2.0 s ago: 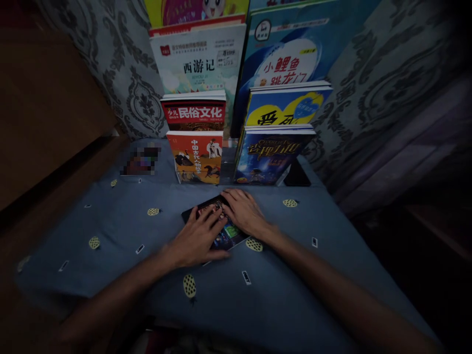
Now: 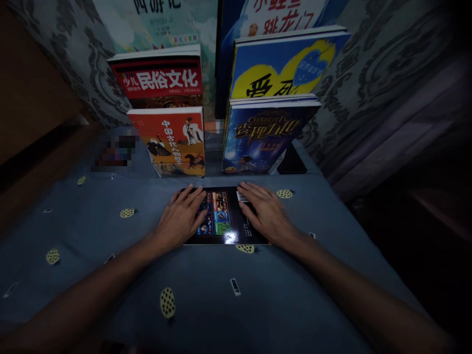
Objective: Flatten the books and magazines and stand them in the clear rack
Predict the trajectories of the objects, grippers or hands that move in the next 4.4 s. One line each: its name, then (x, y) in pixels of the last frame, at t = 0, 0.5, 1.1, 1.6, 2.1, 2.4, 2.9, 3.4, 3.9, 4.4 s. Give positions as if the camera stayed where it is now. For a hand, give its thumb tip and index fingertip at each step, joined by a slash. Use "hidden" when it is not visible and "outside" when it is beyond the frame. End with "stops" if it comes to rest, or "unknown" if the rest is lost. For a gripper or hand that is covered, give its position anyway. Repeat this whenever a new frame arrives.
left hand: (205, 209)/(207, 194) (205, 210)/(207, 193) (205, 209)/(208, 194) (205, 209)/(207, 194) (205, 210)/(208, 194) (205, 209)/(207, 194) (203, 208)/(205, 194) (200, 208)/(204, 194) (208, 210)/(217, 197) (255, 251)/(254, 215)
right hand: (240, 201)/(234, 189) (241, 201)/(234, 189) (241, 202)/(234, 189) (241, 201)/(234, 189) (241, 201)/(234, 189) (240, 201)/(234, 189) (246, 210)/(240, 196) (260, 240)/(247, 224) (257, 205)/(241, 194) (258, 202)/(243, 193)

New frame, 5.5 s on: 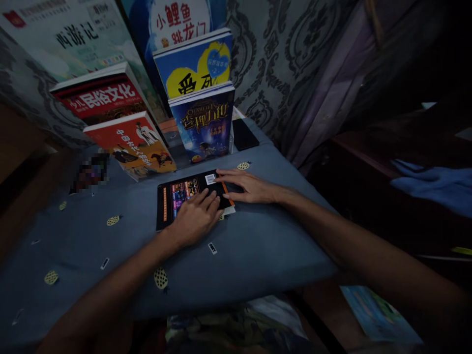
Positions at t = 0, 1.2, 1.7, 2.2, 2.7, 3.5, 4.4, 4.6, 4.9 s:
orange and black lion-cover animal book: (194, 201) (193, 200) (191, 201) (192, 197) (191, 196) (190, 196) (190, 196) (176, 208) (171, 211)
left hand: (222, 211)/(221, 198) (188, 191)/(189, 181) (179, 191)/(173, 191) (179, 187)/(177, 188) (217, 223)/(213, 202) (211, 215)/(213, 206) (199, 194)/(201, 191) (195, 193)/(191, 199) (198, 200)/(193, 187)
right hand: (224, 195)/(212, 181) (230, 208)/(214, 187) (215, 173)/(203, 174) (207, 171)/(196, 167) (211, 184)/(200, 180) (213, 192)/(203, 192) (209, 201)/(201, 197) (198, 242)/(192, 233) (197, 212)/(188, 213)

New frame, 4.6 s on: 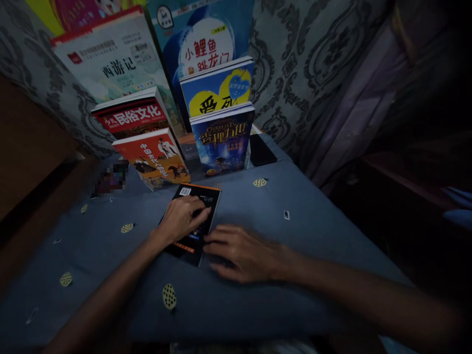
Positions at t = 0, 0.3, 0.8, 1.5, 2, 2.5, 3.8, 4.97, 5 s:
left hand: (208, 208)/(204, 214) (211, 215)/(206, 201) (209, 209)/(206, 200) (197, 205)/(195, 195) (170, 195)/(177, 192) (167, 196)/(175, 193) (166, 196)/(175, 193) (171, 196)/(179, 193) (171, 196)/(179, 193)
right hand: (210, 262)/(204, 251) (211, 229)/(201, 229) (225, 185)/(216, 178) (216, 206)/(207, 200) (203, 203)/(198, 192) (168, 230)/(158, 230) (202, 198)/(198, 188) (205, 201)/(203, 189) (205, 201)/(203, 189)

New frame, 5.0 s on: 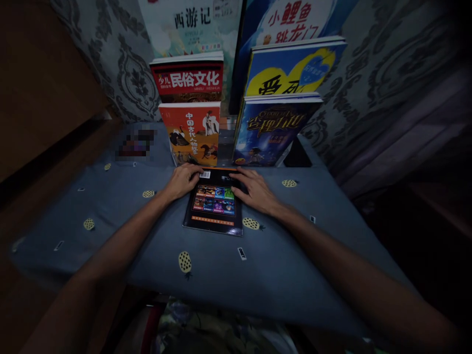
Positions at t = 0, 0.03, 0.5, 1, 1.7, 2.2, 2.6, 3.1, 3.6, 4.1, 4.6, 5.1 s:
orange and black lion-cover animal book: (215, 200) (215, 199) (216, 201) (220, 234) (219, 265) (245, 185) (222, 193) (212, 205) (213, 200) stops
left hand: (197, 174)/(204, 173) (196, 174)/(204, 173) (200, 176)/(207, 173) (208, 198)/(218, 197) (214, 205)/(219, 211) unknown
right hand: (230, 187)/(229, 175) (230, 187)/(229, 175) (231, 188)/(229, 175) (241, 270)/(232, 230) (248, 289)/(227, 270) (282, 154)/(259, 156) (257, 167)/(247, 171) (242, 197)/(236, 189) (234, 180)/(226, 172) (256, 195)/(243, 191) (263, 198)/(254, 196) (257, 205)/(247, 205)

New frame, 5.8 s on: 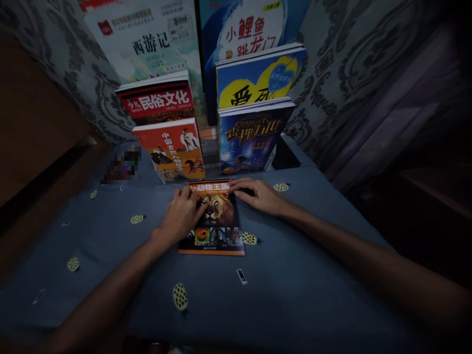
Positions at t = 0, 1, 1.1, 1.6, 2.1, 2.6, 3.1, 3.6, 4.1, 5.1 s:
left hand: (205, 203)/(198, 197) (233, 243)/(233, 223) (233, 242)/(233, 224) (235, 243)/(233, 227) (231, 210)/(233, 196) (216, 195)/(218, 183) (195, 195)/(197, 184) (195, 195)/(197, 184) (194, 195)/(197, 185) (191, 194)/(194, 187)
right hand: (235, 193)/(227, 193) (238, 206)/(225, 204) (240, 210)/(227, 210) (238, 228)/(231, 221) (236, 242)/(231, 228) (237, 241)/(231, 226) (213, 207)/(206, 194) (211, 216)/(207, 195) (187, 271)/(171, 250) (216, 222)/(216, 197)

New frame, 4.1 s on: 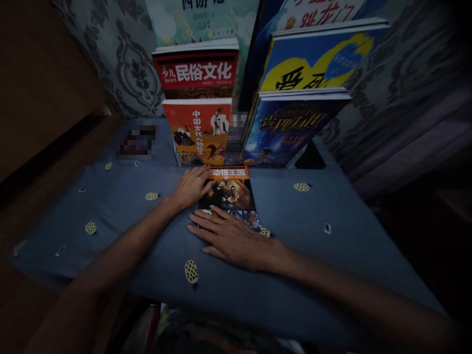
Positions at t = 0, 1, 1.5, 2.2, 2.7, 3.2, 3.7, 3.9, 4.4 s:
orange and black lion-cover animal book: (228, 200) (224, 201) (224, 201) (226, 205) (210, 174) (196, 117) (197, 107) (197, 115) (196, 118)
left hand: (211, 181)/(214, 171) (208, 179)/(211, 173) (209, 165)/(209, 168) (204, 157)/(214, 157) (184, 157)/(186, 141) (182, 113)/(171, 94) (181, 111)/(168, 91) (181, 118)/(170, 95) (180, 121)/(174, 104)
right hand: (201, 251)/(186, 230) (230, 211)/(233, 187) (229, 209)/(232, 184) (242, 183)/(231, 176) (232, 175)/(235, 150) (229, 128)/(227, 88) (227, 116)/(220, 101) (225, 120)/(217, 104) (225, 117)/(219, 111)

